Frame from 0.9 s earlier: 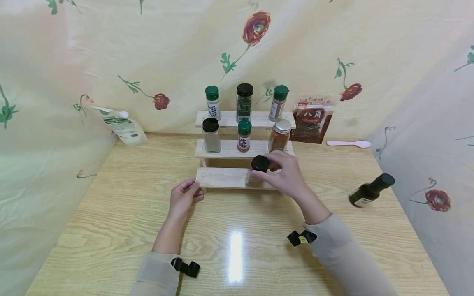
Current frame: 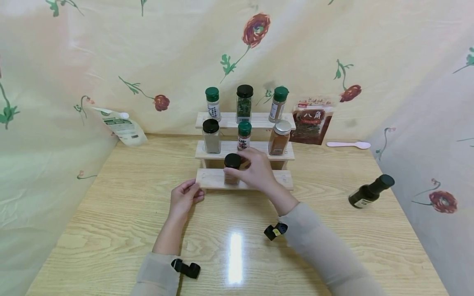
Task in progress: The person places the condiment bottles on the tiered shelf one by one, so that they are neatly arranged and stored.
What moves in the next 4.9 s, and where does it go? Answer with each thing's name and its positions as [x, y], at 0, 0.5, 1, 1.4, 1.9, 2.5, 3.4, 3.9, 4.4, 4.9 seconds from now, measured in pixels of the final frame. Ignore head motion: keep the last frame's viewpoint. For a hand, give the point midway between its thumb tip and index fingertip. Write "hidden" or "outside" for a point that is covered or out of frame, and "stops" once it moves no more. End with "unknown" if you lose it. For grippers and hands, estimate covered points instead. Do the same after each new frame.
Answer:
right hand: [237, 162] [230, 160] [232, 161] [243, 161] [274, 163] [307, 163] [366, 161] [387, 170] [385, 189] [381, 190]

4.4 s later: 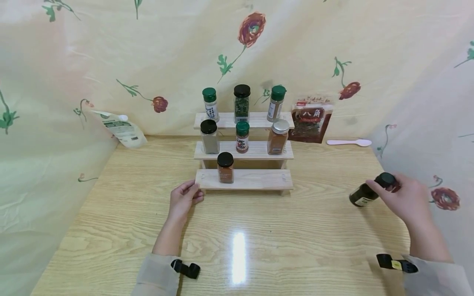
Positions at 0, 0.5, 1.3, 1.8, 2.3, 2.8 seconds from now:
dark sauce bottle with dark green cap: [370, 191] [363, 190] [333, 183] [313, 177] [294, 173] [273, 168]
right hand: [386, 187] [381, 188] [347, 180] [328, 173] [306, 168] [281, 161]

